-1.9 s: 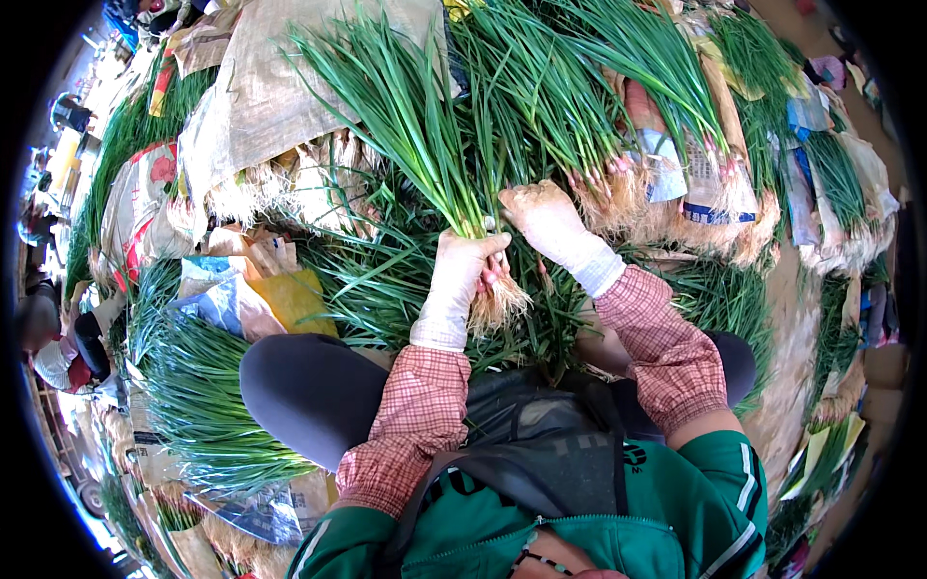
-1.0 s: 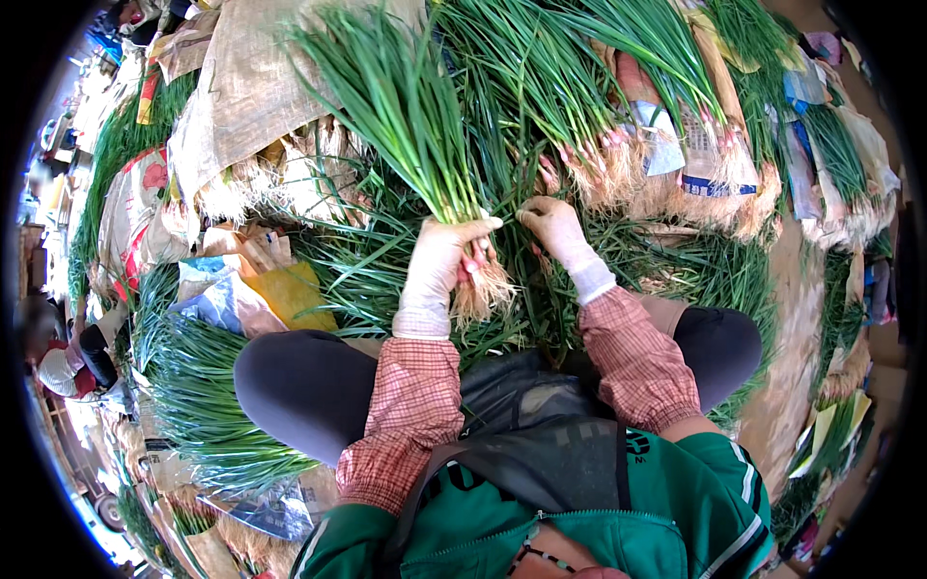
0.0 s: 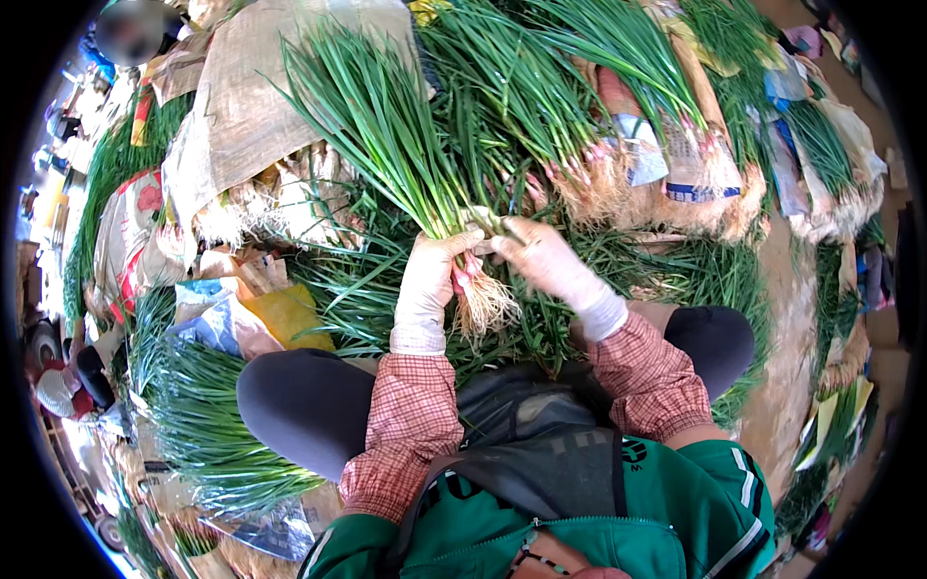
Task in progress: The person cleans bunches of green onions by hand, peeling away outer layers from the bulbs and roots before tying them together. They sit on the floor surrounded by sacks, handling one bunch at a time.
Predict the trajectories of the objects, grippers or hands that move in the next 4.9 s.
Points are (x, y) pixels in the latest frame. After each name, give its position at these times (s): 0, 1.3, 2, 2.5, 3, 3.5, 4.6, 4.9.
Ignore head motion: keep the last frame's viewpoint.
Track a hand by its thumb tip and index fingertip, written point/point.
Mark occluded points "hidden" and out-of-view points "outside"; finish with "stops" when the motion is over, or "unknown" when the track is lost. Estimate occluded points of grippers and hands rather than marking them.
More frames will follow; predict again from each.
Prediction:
bunch of green onions: (413, 174) (454, 179) (444, 178) (435, 176) (440, 180) (418, 170) (421, 181) (430, 176)
left hand: (479, 229)/(480, 216) (519, 239)/(515, 243) (506, 225)/(507, 226) (500, 233)/(493, 238) (497, 237)/(492, 253) (482, 220)/(482, 221) (490, 228)/(491, 233) (493, 231)/(497, 221)
right hand: (509, 237)/(499, 232) (522, 212)/(521, 213) (549, 180)/(544, 184) (514, 193)/(511, 181) (493, 195)/(499, 188) (532, 183)/(524, 188) (514, 191)/(515, 190) (516, 182)/(511, 185)

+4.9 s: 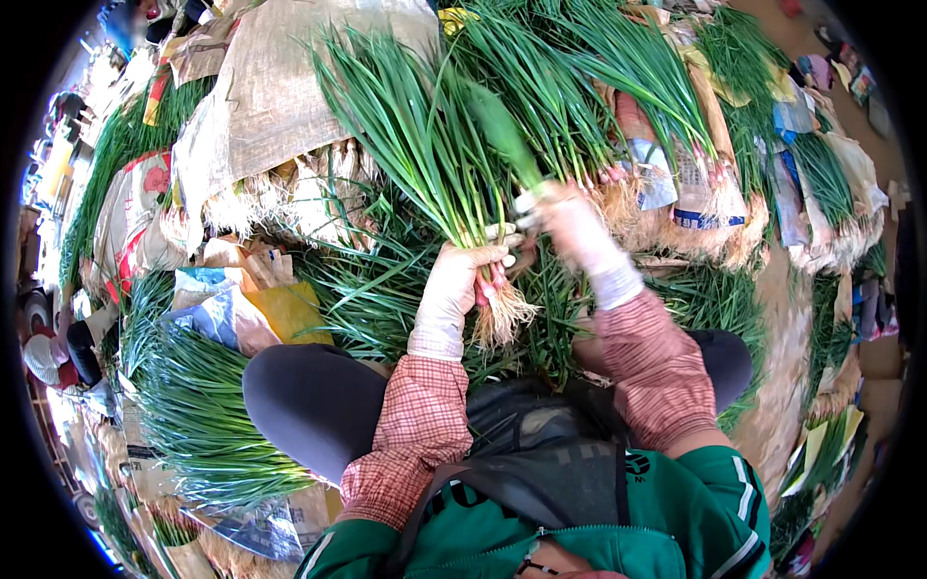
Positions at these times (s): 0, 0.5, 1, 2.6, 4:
bunch of green onions: (445, 185) (454, 167) (455, 179) (461, 183) (453, 190)
left hand: (504, 244)/(508, 235) (515, 219)/(525, 203) (511, 236)/(518, 221) (510, 233)/(517, 218) (506, 243)/(517, 231)
right hand: (530, 197)/(524, 200) (745, 379)/(746, 379) (579, 201)/(591, 197) (588, 190)/(589, 185) (563, 219)/(568, 222)

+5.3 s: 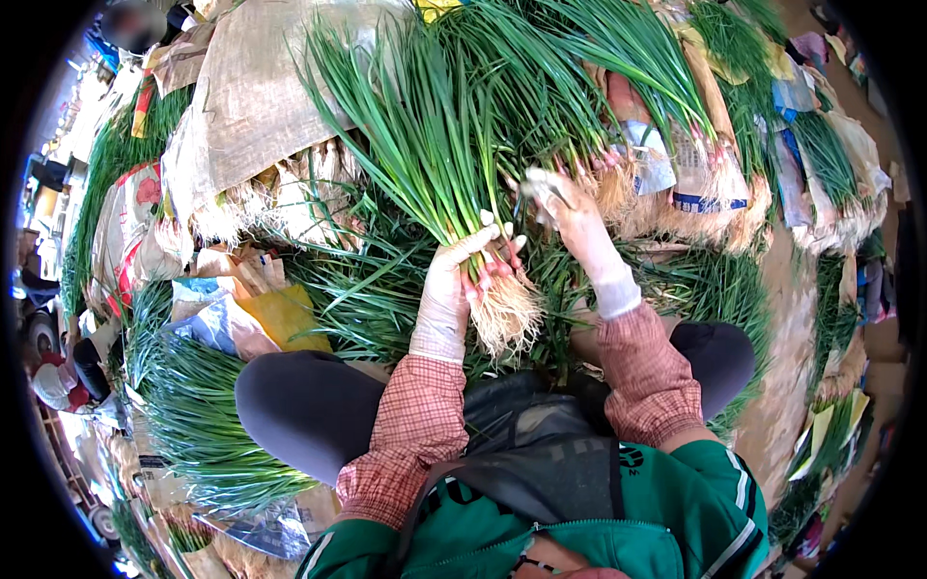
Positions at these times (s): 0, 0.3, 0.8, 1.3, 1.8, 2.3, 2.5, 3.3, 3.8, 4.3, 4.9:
bunch of green onions: (440, 182) (422, 179) (432, 185) (397, 179) (411, 178) (430, 182) (446, 186) (442, 192) (450, 192) (446, 190) (445, 183)
left hand: (485, 230)/(501, 226) (459, 235)/(478, 223) (476, 239)/(488, 228) (464, 235)/(468, 209) (474, 220)/(487, 195) (496, 226)/(503, 210) (505, 232)/(519, 225) (478, 239)/(484, 236) (507, 240)/(508, 235) (492, 233)/(507, 232) (488, 229)/(502, 214)
right hand: (537, 204)/(525, 189) (493, 221)/(479, 196) (500, 193)/(487, 197) (810, 266)/(802, 246) (695, 195)/(694, 182) (591, 189)/(583, 183) (541, 243)/(541, 249) (540, 205)/(530, 207) (534, 197)/(524, 200) (528, 234)/(521, 230) (573, 190)/(569, 187)

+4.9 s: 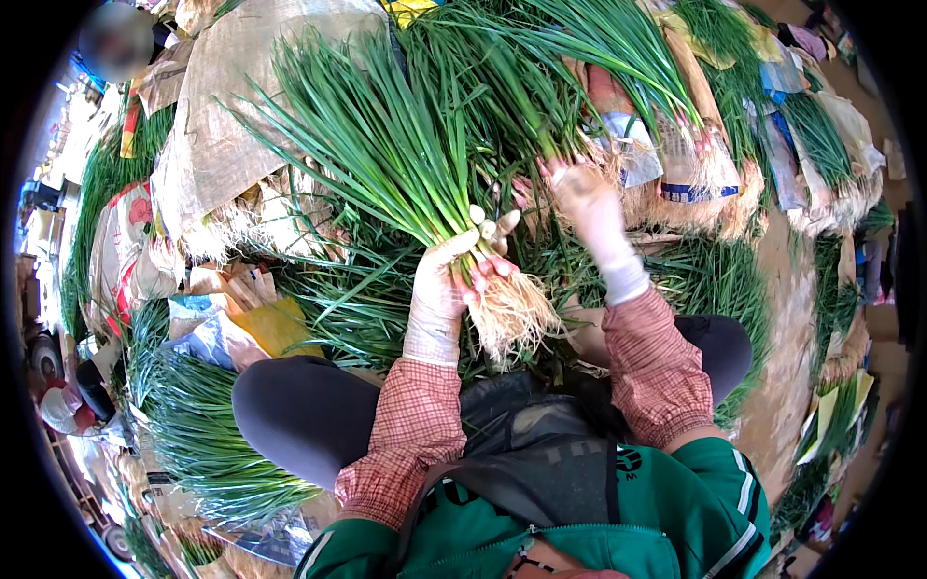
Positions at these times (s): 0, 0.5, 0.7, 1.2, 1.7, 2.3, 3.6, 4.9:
bunch of green onions: (420, 191) (423, 194) (405, 196) (358, 202) (318, 210) (320, 220) (334, 253) (359, 228)
left hand: (465, 234)/(479, 218) (472, 244)/(478, 234) (438, 252)/(451, 237) (404, 241)/(419, 222) (363, 268)/(383, 204) (367, 258)/(382, 218) (392, 293)/(401, 246) (411, 271)/(419, 242)
right hand: (553, 188)/(549, 185) (500, 203)/(489, 205) (507, 203)/(495, 220) (536, 67)/(533, 71) (536, 94)/(544, 107) (520, 102)/(520, 93) (420, 314)/(410, 314) (474, 225)/(477, 226)

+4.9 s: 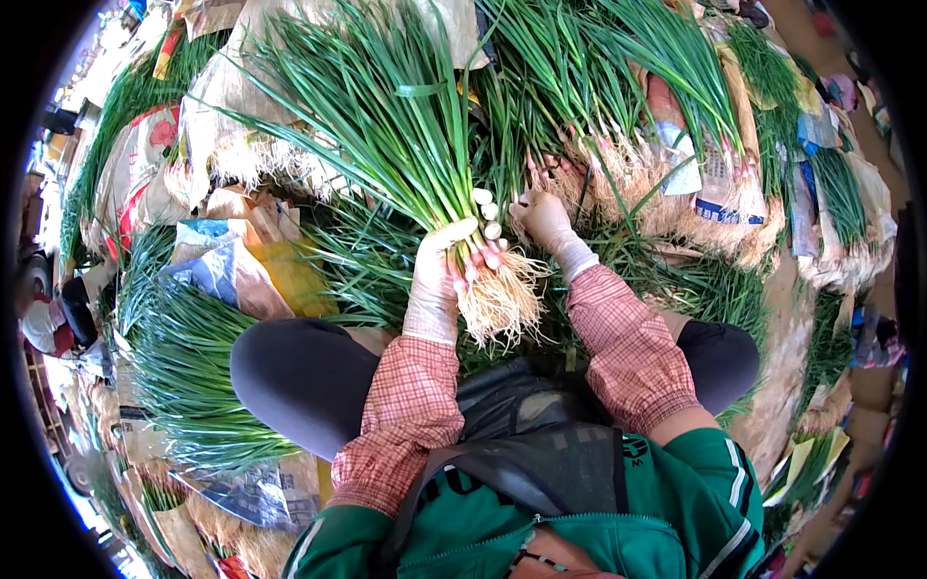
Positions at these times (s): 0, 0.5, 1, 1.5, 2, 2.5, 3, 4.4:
bunch of green onions: (420, 171) (433, 170) (429, 173) (435, 168) (438, 169) (436, 167) (441, 166) (436, 173)
left hand: (467, 223)/(478, 198) (492, 221)/(511, 218) (472, 225)/(488, 202) (485, 218)/(498, 210) (484, 228)/(498, 210) (486, 228)/(496, 213) (482, 230)/(506, 200) (488, 229)/(511, 217)
right hand: (519, 199)/(520, 201) (516, 203)/(522, 195) (527, 177)/(524, 176) (526, 193)/(519, 201) (534, 186)/(531, 187) (515, 197)/(502, 204) (561, 148)/(564, 151) (493, 122)/(496, 129)

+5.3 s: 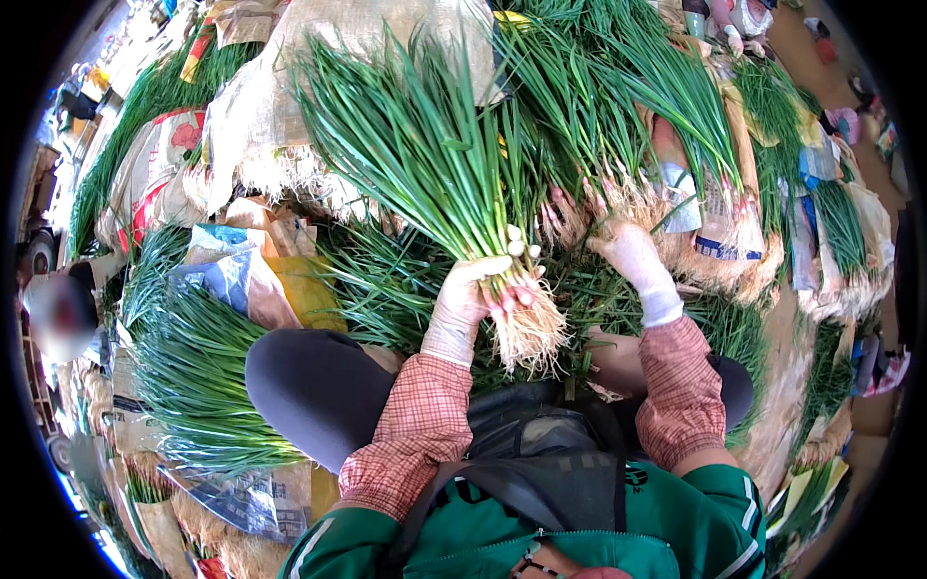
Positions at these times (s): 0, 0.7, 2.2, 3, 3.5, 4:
left hand: (503, 259)/(513, 230) (491, 247)/(505, 213) (499, 248)/(514, 239) (493, 247)/(518, 227) (467, 238)/(501, 214) (470, 244)/(511, 207)
right hand: (590, 211)/(592, 197) (639, 224)/(634, 218) (530, 223)/(512, 225) (536, 198)/(534, 203) (523, 204)/(519, 199) (599, 176)/(594, 168)

